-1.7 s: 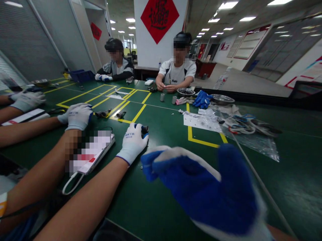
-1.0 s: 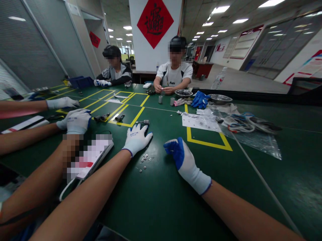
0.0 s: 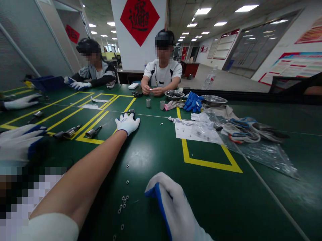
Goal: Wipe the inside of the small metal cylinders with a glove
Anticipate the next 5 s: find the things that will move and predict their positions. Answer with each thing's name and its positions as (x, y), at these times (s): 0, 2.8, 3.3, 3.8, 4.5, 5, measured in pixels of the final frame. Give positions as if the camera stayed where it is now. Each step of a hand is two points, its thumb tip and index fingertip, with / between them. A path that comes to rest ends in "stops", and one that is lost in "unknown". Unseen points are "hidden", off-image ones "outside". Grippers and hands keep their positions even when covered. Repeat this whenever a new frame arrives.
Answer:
left hand: (138, 118)/(132, 114) (119, 113)/(118, 109) (130, 124)/(128, 118) (142, 147)/(138, 136) unknown

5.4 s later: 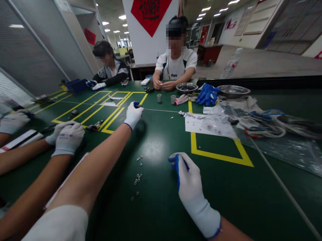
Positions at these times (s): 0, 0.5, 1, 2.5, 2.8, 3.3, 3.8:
small metal cylinder with dark stem: (136, 105) (176, 200) (160, 197) (160, 232) (159, 233) (177, 161) (176, 160)
left hand: (146, 106)/(143, 104) (171, 162)/(169, 150) (138, 141)/(139, 135) (141, 152)/(140, 151) (144, 156)/(140, 153) (155, 116)/(151, 113) (172, 114)/(176, 109)
right hand: (177, 155)/(169, 163) (162, 165)/(167, 151) (160, 167)/(164, 157) (162, 171)/(164, 169) (162, 169)/(164, 166) (164, 162)/(165, 164) (161, 167)/(163, 170)

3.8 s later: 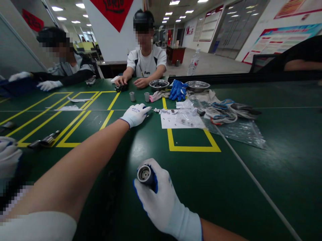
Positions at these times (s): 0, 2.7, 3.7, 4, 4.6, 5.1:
small metal cylinder with dark stem: (145, 175) (156, 164) (145, 176) (146, 177) (144, 186) (145, 185)
left hand: (147, 113)/(151, 107) (84, 134)/(79, 130) (122, 170)/(125, 163) (132, 184)/(134, 170) (143, 198)/(141, 196) (145, 195)/(140, 195)
right hand: (136, 179)/(139, 181) (146, 167)/(149, 167) (139, 182)/(137, 174) (138, 184)/(137, 176) (133, 193)/(136, 193) (135, 192)/(134, 191)

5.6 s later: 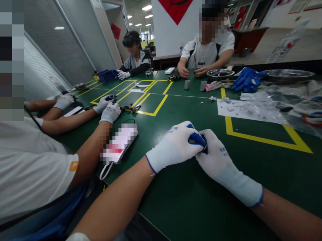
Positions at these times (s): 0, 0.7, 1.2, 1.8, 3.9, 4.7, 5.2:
small metal cylinder with dark stem: (203, 143) (203, 143) (206, 142) (207, 138) (190, 172) (204, 145) (198, 145)
left hand: (202, 147)/(201, 150) (201, 145)/(198, 146) (201, 137)/(202, 133) (205, 145)/(210, 143) (181, 118)/(184, 113) (204, 145)/(203, 145) (201, 147)/(197, 153)
right hand: (193, 147)/(194, 142) (193, 145)/(195, 140) (195, 143)/(199, 137) (195, 141)/(199, 136) (174, 165)/(173, 161) (189, 145)/(193, 142) (186, 146)/(190, 144)

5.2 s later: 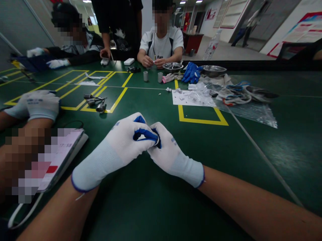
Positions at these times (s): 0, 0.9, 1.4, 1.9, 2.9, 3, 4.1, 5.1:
small metal cylinder with dark stem: (155, 139) (160, 134) (158, 135) (158, 133) (157, 133) (158, 133) (153, 132) (159, 130)
left hand: (156, 140)/(154, 147) (134, 133)/(132, 132) (146, 130)/(147, 127) (153, 135)/(149, 137) (157, 133)/(152, 139) (157, 133)/(153, 140) (154, 131)/(148, 130) (155, 136)/(160, 133)
right hand: (145, 142)/(148, 139) (151, 136)/(152, 131) (147, 136)/(150, 134) (149, 136)/(149, 133) (152, 141)/(149, 130) (152, 141)/(149, 130) (149, 136)/(145, 128) (153, 134)/(151, 129)

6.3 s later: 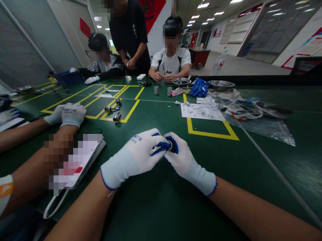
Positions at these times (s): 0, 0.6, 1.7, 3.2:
small metal cylinder with dark stem: (169, 145) (167, 141) (176, 140) (171, 144)
left hand: (165, 151)/(167, 152) (162, 138)/(162, 137) (164, 138)/(166, 135) (164, 143)/(162, 144)
right hand: (161, 148)/(161, 147) (162, 144)/(160, 139) (163, 137)/(165, 140) (161, 145)/(164, 144)

